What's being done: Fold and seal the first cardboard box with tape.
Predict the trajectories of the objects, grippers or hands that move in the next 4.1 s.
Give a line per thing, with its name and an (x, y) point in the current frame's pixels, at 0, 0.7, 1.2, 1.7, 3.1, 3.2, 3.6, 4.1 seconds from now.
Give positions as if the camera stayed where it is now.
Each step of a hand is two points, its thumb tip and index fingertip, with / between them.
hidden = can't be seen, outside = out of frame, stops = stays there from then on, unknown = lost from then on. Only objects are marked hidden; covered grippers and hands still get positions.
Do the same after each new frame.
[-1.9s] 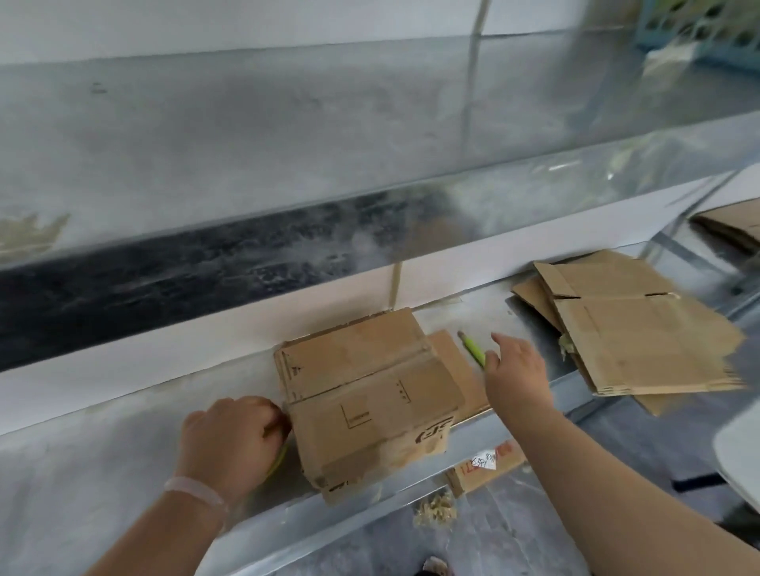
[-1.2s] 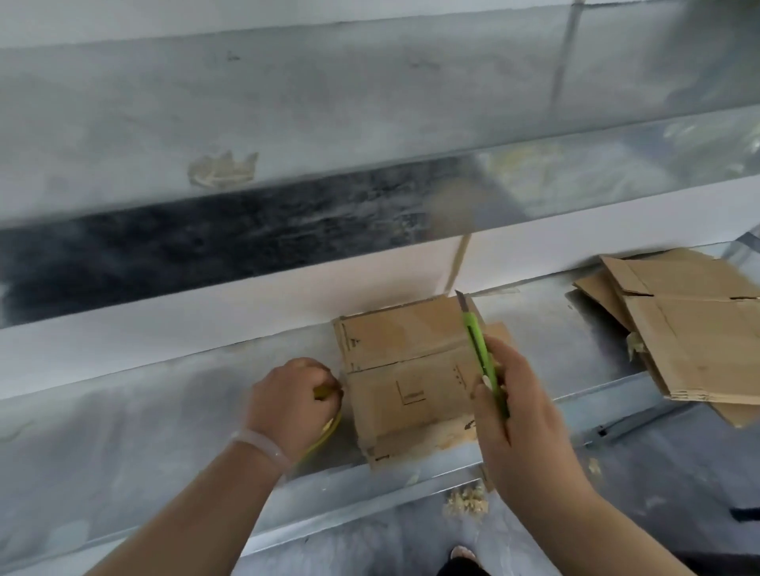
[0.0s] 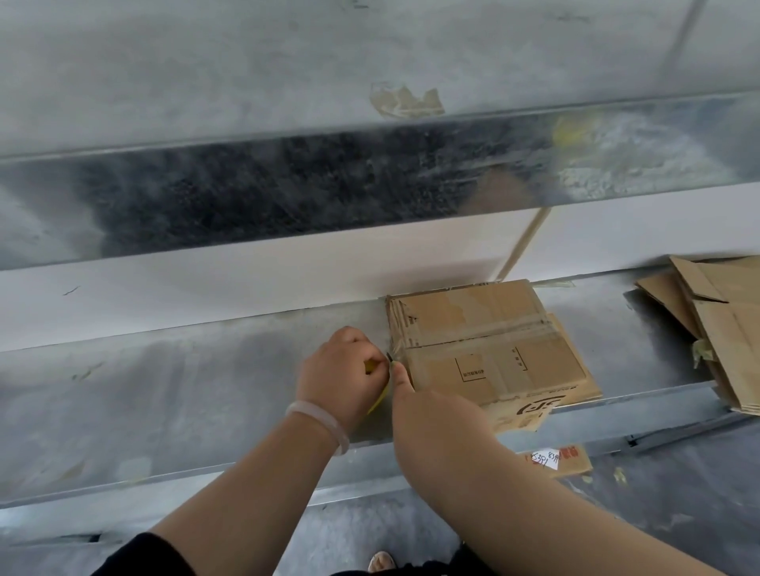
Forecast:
yellow tape roll: (373, 390) (360, 391) (330, 365) (336, 366) (310, 408) stops
green utility knife: (392, 362) (397, 374) (600, 313) (622, 323) (631, 336) stops
left hand: (388, 358)/(387, 366) (373, 354)/(375, 357) (347, 350)/(341, 360) (339, 347)/(338, 357) (464, 322)/(395, 326) (462, 323)/(397, 328) (420, 335)/(408, 336) (434, 335)/(441, 343)
right hand: (423, 415)/(399, 345) (434, 431)/(400, 359) (603, 351)/(601, 304) (624, 351)/(617, 320) (499, 317)/(524, 307) (501, 320)/(517, 313) (530, 311)/(524, 300) (531, 300)/(521, 320)

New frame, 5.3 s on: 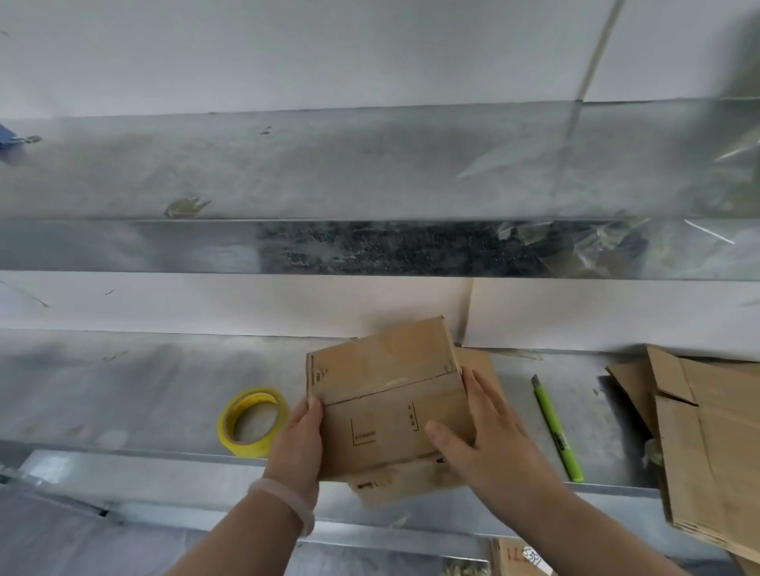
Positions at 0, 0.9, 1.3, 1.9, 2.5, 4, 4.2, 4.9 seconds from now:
brown cardboard box: (387, 410) (391, 367) stops
yellow tape roll: (253, 423) (253, 423) (254, 424) (259, 374) (271, 362) (259, 393) (281, 386) (293, 378)
left hand: (319, 395)/(339, 392) (345, 419)/(325, 386) (273, 455)/(267, 417) (252, 404)/(255, 385) (257, 403)/(269, 370) (274, 394)/(245, 399) (295, 393)/(271, 389) (310, 383)/(291, 378)
right hand: (431, 413)/(466, 360) (436, 428)/(383, 383) (402, 420)/(383, 383) (329, 389)/(321, 349) (315, 351)/(310, 344) (522, 378)/(505, 385) (525, 385)/(513, 390) (512, 396)/(501, 400)

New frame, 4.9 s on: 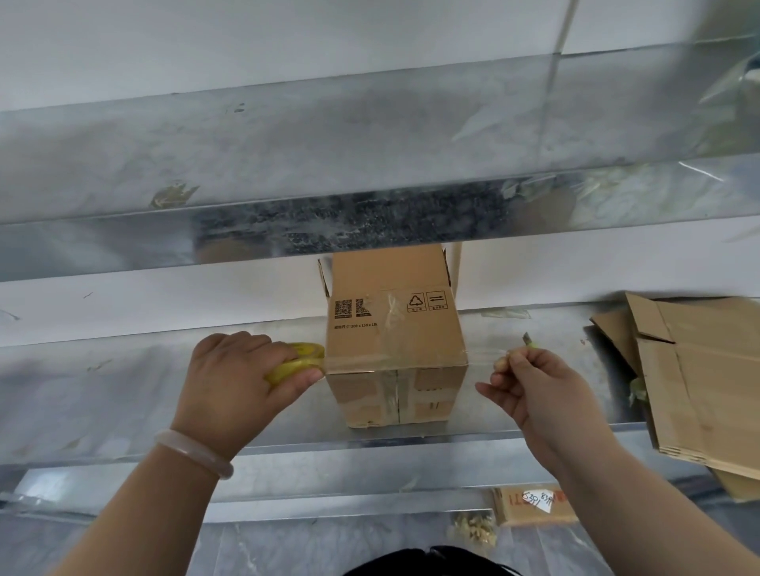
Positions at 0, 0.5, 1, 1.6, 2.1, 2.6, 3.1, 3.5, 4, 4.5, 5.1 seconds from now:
yellow tape roll: (294, 363) (300, 358) (300, 356) (297, 354) (286, 360) (262, 372) (269, 372) (282, 372) (297, 384) (298, 391) (293, 406)
green utility knife: (528, 344) (528, 344) (528, 344) (528, 344) (528, 344) (528, 344) (528, 344) (528, 344) (540, 376) (480, 380) (301, 379)
left hand: (315, 365)/(293, 363) (320, 359)/(304, 363) (319, 358)/(305, 366) (319, 357)/(302, 366) (308, 359)/(309, 351) (289, 383)/(314, 342) (298, 379)/(308, 359) (313, 365)/(320, 371) (316, 372)/(324, 372) stops
right hand: (510, 354)/(501, 359) (475, 364)/(466, 367) (491, 352)/(495, 327) (428, 360)/(433, 319) (341, 359)/(334, 329) (340, 361)/(333, 330) (343, 359)/(336, 328) (358, 358)/(350, 317) (543, 405)/(547, 399) (505, 413)/(478, 392) (328, 428)/(310, 356)

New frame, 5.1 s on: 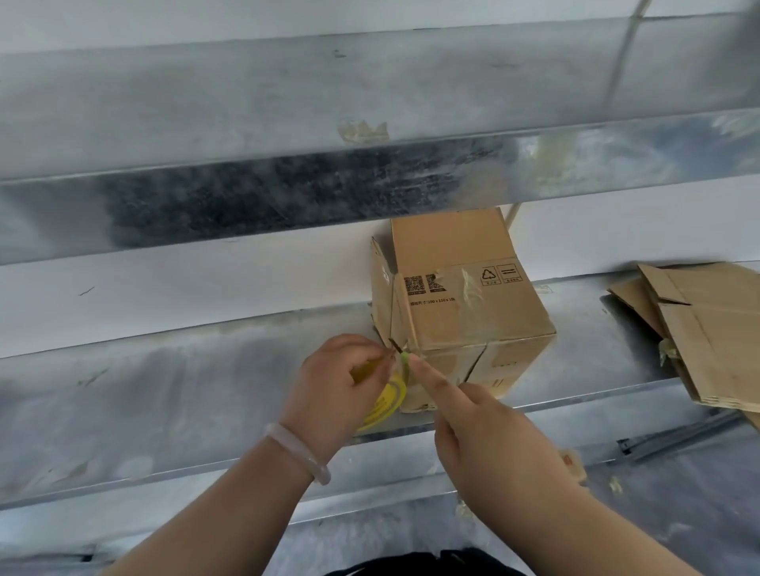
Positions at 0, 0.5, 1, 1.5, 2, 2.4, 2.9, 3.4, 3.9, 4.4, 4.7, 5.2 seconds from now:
yellow tape roll: (378, 392) (376, 385) (377, 389) (338, 370) (325, 363) (323, 383) (305, 403) stops
green utility knife: (405, 359) (404, 354) (399, 355) (420, 370) (553, 352) (570, 352) (599, 343) stops
left hand: (391, 360)/(397, 354) (383, 353)/(384, 357) (385, 354)/(385, 360) (347, 333)/(349, 339) (349, 346)/(344, 359) (345, 392)/(345, 399) (388, 368)/(354, 336) (483, 316)/(413, 309) (437, 329)/(393, 309) (465, 318)/(412, 295) (434, 320)/(403, 299) (474, 329)/(399, 291)
right hand: (432, 410)/(414, 334) (439, 411)/(411, 335) (436, 411)/(408, 335) (460, 430)/(421, 352) (556, 391)/(550, 342) (580, 367)/(566, 343) (591, 323)/(582, 287) (515, 305)/(522, 276) (549, 309)/(534, 281) (510, 307)/(516, 281) (554, 297)/(519, 283) (530, 315)/(512, 285)

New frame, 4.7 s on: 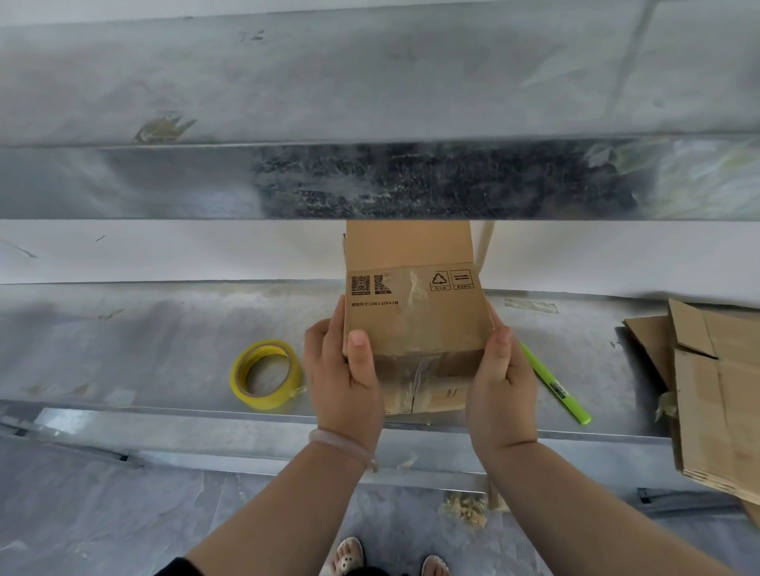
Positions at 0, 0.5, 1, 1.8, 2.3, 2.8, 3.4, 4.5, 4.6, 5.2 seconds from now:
brown cardboard box: (416, 318) (416, 319) (415, 318) (410, 330) (426, 366) (424, 325) (408, 328) (392, 325) stops
yellow tape roll: (266, 375) (266, 375) (266, 375) (266, 375) (266, 375) (266, 375) (266, 375) (286, 304) (288, 309) (293, 312)
left hand: (352, 323)/(348, 295) (399, 340)/(341, 287) (396, 330)/(376, 309) (365, 339)/(321, 297) (282, 344)/(322, 346) (364, 402)/(360, 382) (343, 368)/(331, 333) (255, 340)/(261, 319) (258, 344)/(264, 319) (287, 322)/(276, 313)
right hand: (502, 322)/(476, 299) (462, 337)/(469, 300) (449, 325)/(452, 302) (497, 335)/(492, 289) (493, 420)/(506, 312) (456, 392)/(456, 308) (403, 367)/(412, 305) (281, 321)/(273, 263) (298, 329)/(293, 289) (343, 309)/(351, 326)

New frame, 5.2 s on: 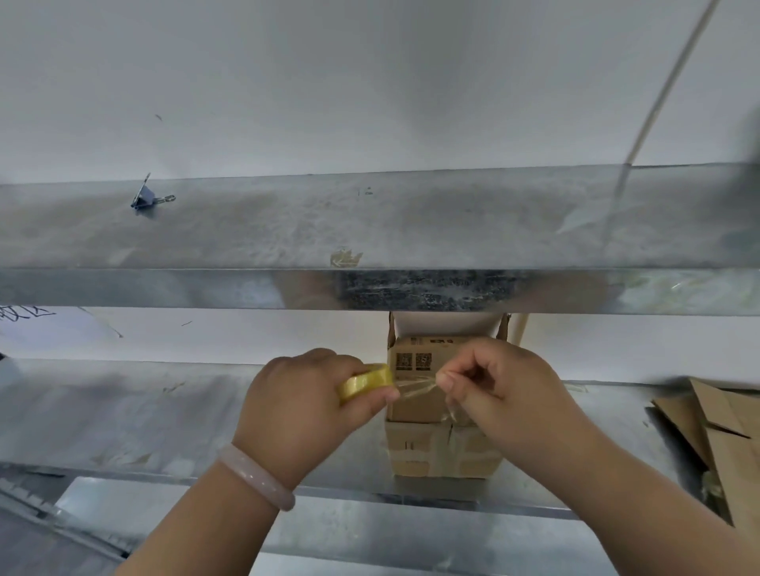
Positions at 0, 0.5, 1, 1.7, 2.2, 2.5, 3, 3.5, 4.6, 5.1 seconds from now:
brown cardboard box: (442, 404) (442, 404) (442, 404) (442, 404) (442, 404) (442, 404) (442, 404) (460, 394) stops
yellow tape roll: (366, 382) (358, 376) (349, 403) (364, 417) (370, 410) (369, 412) (369, 410) (369, 413) (361, 426) (353, 440)
left hand: (396, 384)/(368, 380) (379, 364)/(339, 380) (362, 388)/(336, 399) (362, 407)/(351, 410) (383, 413)/(366, 409) (390, 408)/(366, 411) (388, 409)/(365, 412) (386, 409)/(365, 413) (386, 416)/(377, 395) (383, 426)/(380, 386)
right hand: (433, 375)/(442, 388) (476, 355)/(474, 366) (557, 383)/(560, 401) (576, 411)/(563, 424) (560, 417)/(553, 424) (540, 424)/(536, 433) (529, 441)/(529, 411) (465, 422)/(446, 394) (432, 419)/(408, 383) (431, 416)/(409, 385)

